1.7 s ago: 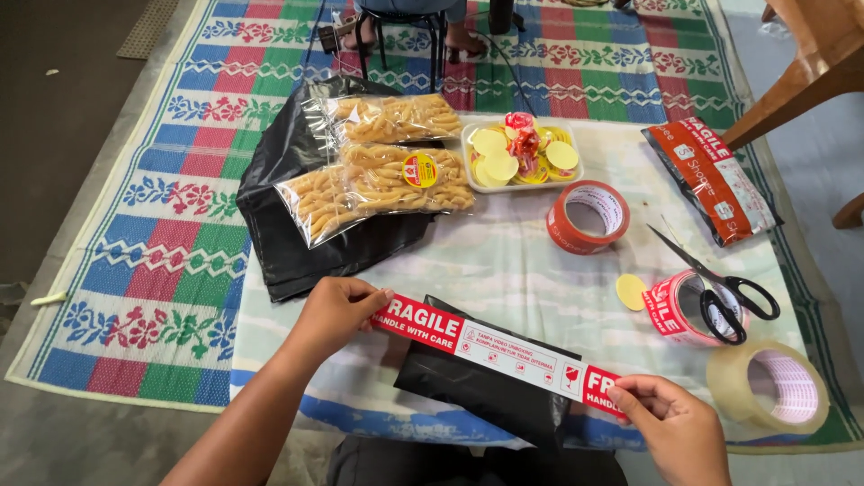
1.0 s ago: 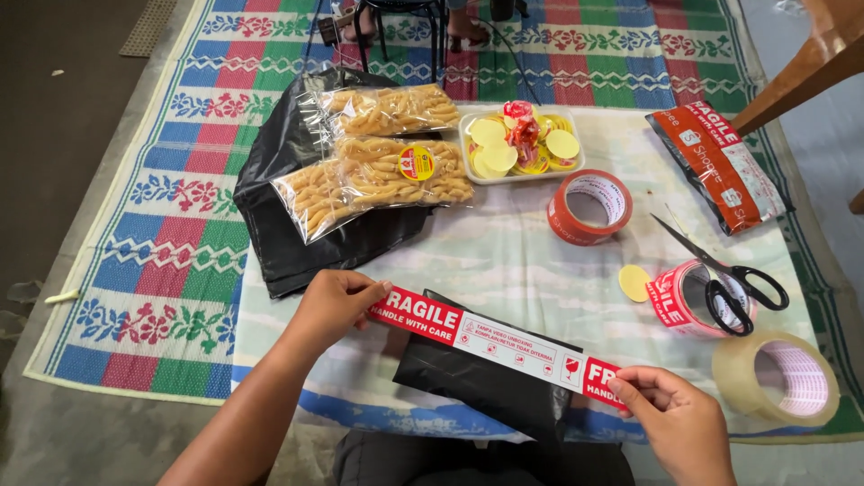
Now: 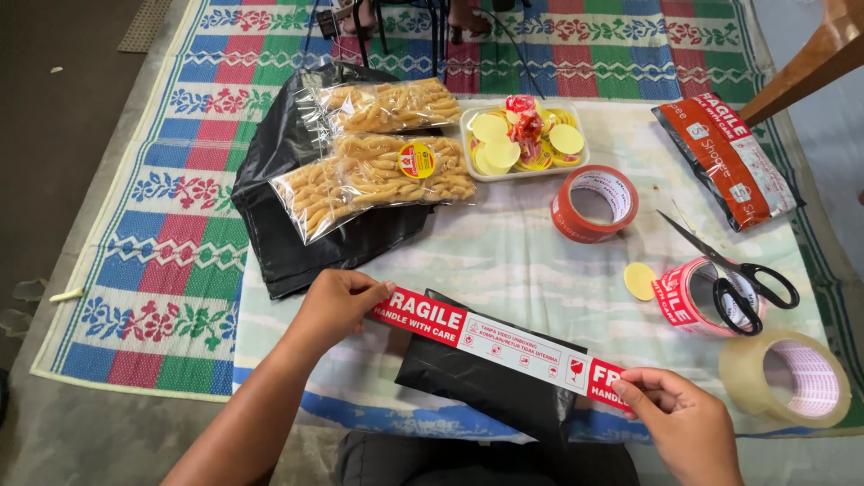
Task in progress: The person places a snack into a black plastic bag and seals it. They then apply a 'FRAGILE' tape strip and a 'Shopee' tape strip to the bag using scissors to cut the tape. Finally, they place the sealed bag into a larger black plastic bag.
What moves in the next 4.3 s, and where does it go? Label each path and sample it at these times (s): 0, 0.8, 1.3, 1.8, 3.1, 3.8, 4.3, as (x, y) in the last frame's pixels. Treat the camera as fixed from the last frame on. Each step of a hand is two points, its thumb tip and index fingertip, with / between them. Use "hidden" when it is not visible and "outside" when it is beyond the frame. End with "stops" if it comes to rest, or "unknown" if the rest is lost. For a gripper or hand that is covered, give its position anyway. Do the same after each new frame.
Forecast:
small black plastic parcel: (486, 373) (486, 373) (486, 373) (463, 372) (458, 430) (471, 427) (483, 420)
FRAGILE tape strip: (502, 346) (499, 344) (500, 342) (474, 336) (483, 422) (491, 418) (491, 403)
left hand: (393, 282)/(390, 299) (395, 285)/(386, 304) (393, 285)/(385, 303) (384, 288)/(378, 303) (430, 373)/(452, 367) (434, 387)/(470, 376) (430, 363)/(464, 363)
right hand: (620, 385)/(621, 380) (608, 390)/(608, 386) (627, 373)/(630, 357) (486, 326)/(500, 327) (498, 438)/(512, 401) (505, 423)/(520, 389) (528, 395)/(546, 386)

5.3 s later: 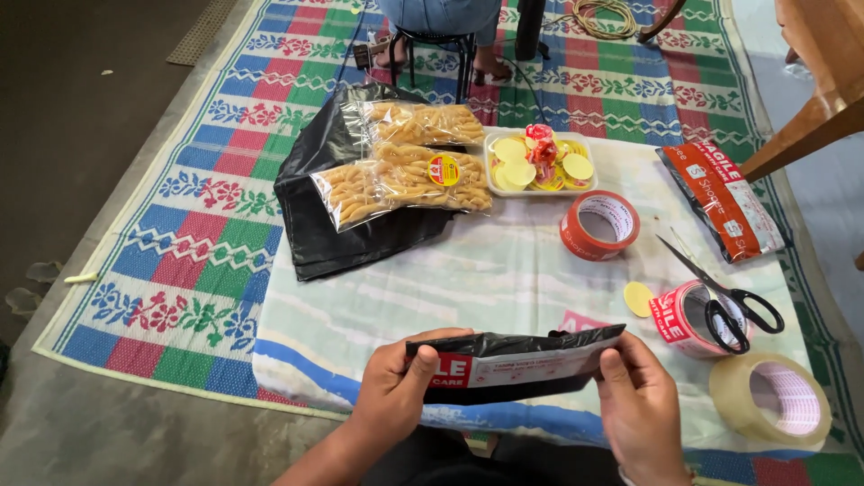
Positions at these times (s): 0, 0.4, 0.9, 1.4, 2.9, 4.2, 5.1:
small black plastic parcel: (513, 369) (521, 384) (502, 356) (497, 339) (505, 341) stops
FRAGILE tape strip: (520, 367) (520, 381) (505, 334) (497, 309) (501, 318) stops
FRAGILE tape roll: (695, 319) (695, 319) (695, 319) (695, 319) (690, 314) (743, 265) (748, 271)
black-handled scissors: (718, 290) (718, 290) (718, 290) (718, 290) (725, 286) (726, 249) (738, 249)
left hand: (431, 349)/(467, 338) (445, 331)/(478, 337) (440, 290)/(441, 288) (494, 332)/(497, 295) (484, 342)/(481, 296) stops
right hand: (610, 355)/(594, 332) (588, 377)/(565, 354) (566, 309)/(561, 309) (499, 341)/(500, 299) (673, 347)/(722, 275) (735, 303)/(732, 257) (802, 277)/(781, 264)

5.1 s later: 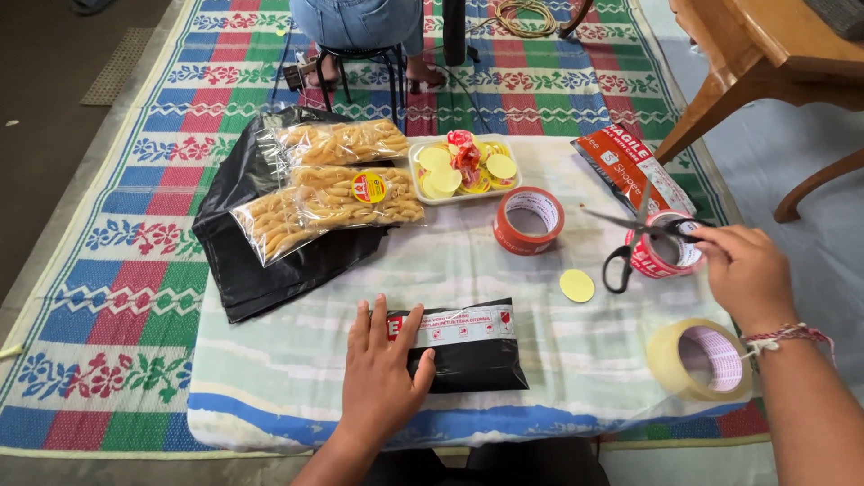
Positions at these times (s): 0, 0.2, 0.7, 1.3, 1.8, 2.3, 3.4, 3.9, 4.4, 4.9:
black-handled scissors: (645, 229) (668, 227) (664, 245) stops
orange Shopee tape roll: (528, 221) (528, 221) (528, 221) (521, 256) (492, 428) (484, 416) (484, 423) (499, 431) (517, 397) (524, 416)
left hand: (429, 354)/(420, 308) (429, 354)/(419, 308) (428, 349)/(398, 296) (443, 354)/(426, 304) (461, 419)/(470, 371) (476, 401)/(486, 390) (470, 407)/(485, 397) (492, 428)/(495, 400) (523, 426)/(525, 399) (500, 405)/(510, 400)
right hand: (711, 245)/(692, 235) (734, 247)/(719, 238) (621, 246)/(612, 237) (536, 300)/(536, 259) outside/(526, 417) (506, 482)/(522, 391) (547, 424)/(541, 417) (555, 419)/(549, 425) (555, 400)/(538, 396) (554, 399)/(561, 374)

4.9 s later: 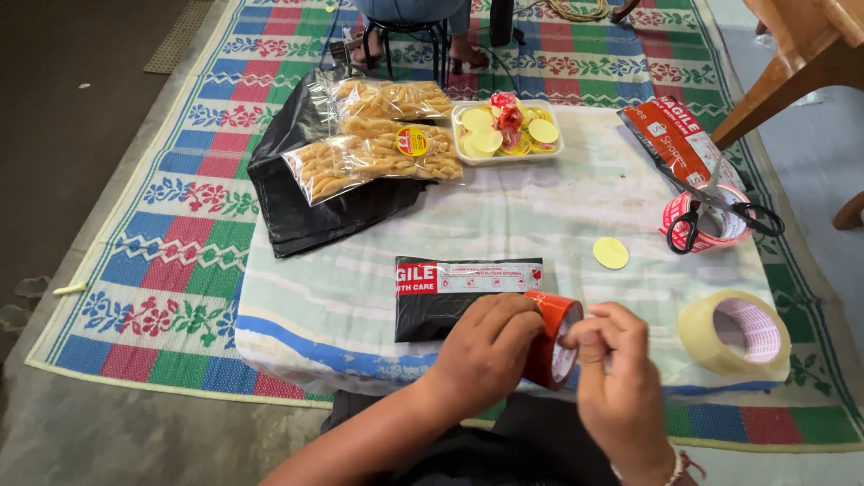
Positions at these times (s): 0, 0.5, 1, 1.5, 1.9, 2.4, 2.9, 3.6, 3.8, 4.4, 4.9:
orange Shopee tape roll: (551, 339) (544, 375) (545, 365) (548, 374) (588, 343) (581, 325) (582, 233) (580, 222) (587, 217) stops
left hand: (529, 326)/(538, 325) (512, 329)/(521, 334) (496, 306)/(500, 297) (487, 316)/(493, 319) (443, 296)/(440, 302) (430, 316)/(429, 318) (416, 330)/(418, 329) (392, 331)/(394, 330) (389, 341)/(388, 341) (377, 363)/(376, 366) (390, 387)/(388, 377)
right hand: (580, 336)/(590, 314) (572, 347)/(553, 322) (560, 341)/(551, 318) (569, 355)/(549, 329) (623, 352)/(605, 311) (610, 318)/(588, 288) (622, 234)/(617, 216) (613, 222)/(608, 207) (627, 215)/(618, 197) (624, 208)/(623, 196) (620, 216)/(634, 202)

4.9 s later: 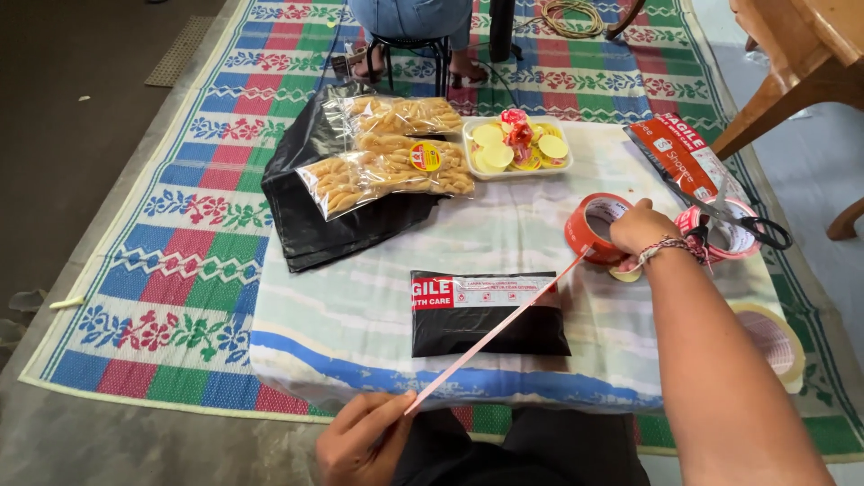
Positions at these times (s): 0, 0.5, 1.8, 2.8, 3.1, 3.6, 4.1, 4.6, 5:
black-handled scissors: (715, 215) (715, 215) (717, 211) (734, 235) (693, 213) (580, 198) (574, 200) (570, 211) (579, 204)
orange Shopee tape roll: (601, 228) (625, 235) (601, 205) (600, 206) (598, 207) (591, 212) stops
left hand: (414, 406)/(412, 396) (438, 441)/(439, 432) (354, 258)/(354, 251) (351, 260)/(353, 255) (352, 263)/(352, 255) (352, 261)/(351, 252) (354, 264)/(355, 256) (352, 273)/(355, 266) (356, 276)/(358, 271)
right hand: (631, 232)/(643, 217) (659, 235)/(650, 222) (707, 244)/(756, 223) (734, 256)/(740, 243) (727, 241)/(700, 213) (602, 182)/(592, 188) (596, 182)/(586, 190) (600, 179)/(603, 201) (614, 187)/(591, 198)

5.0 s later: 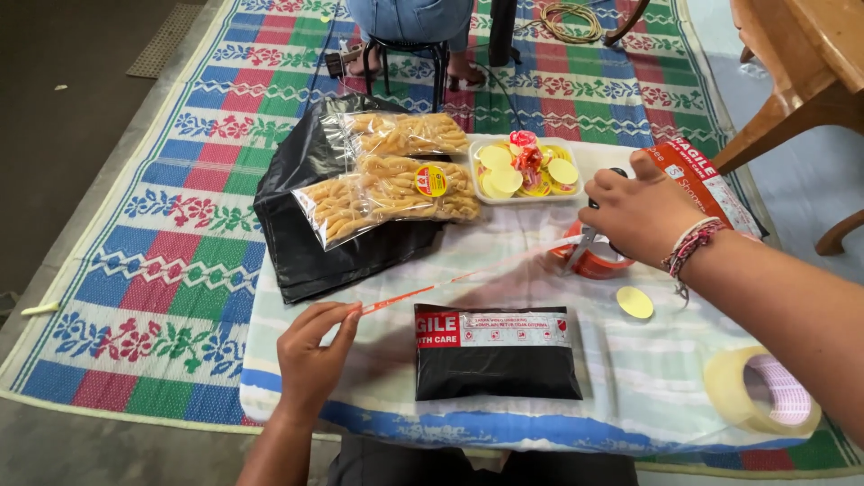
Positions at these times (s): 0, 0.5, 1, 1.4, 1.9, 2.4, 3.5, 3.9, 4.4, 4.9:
black-handled scissors: (589, 235) (580, 233) (588, 248) (651, 261) (504, 273) (328, 307) (394, 316) (393, 314) (300, 439) outside
orange Shopee tape roll: (599, 252) (578, 240) (586, 239) (620, 295) (491, 283) (334, 324) (370, 353) (390, 339) (380, 386) outside
left hand: (355, 313)/(358, 307) (358, 342)/(361, 332) (327, 293)/(330, 291) (252, 276)/(258, 281) outside outside outside outside outside outside/(215, 484)
right hand: (626, 219)/(600, 228) (600, 260)/(585, 212) (603, 265)/(595, 238) (623, 295)/(625, 266) (482, 300)/(473, 244) (321, 334)/(292, 288) (372, 343)/(362, 303) (378, 349)/(371, 297) (325, 466)/(284, 429) outside

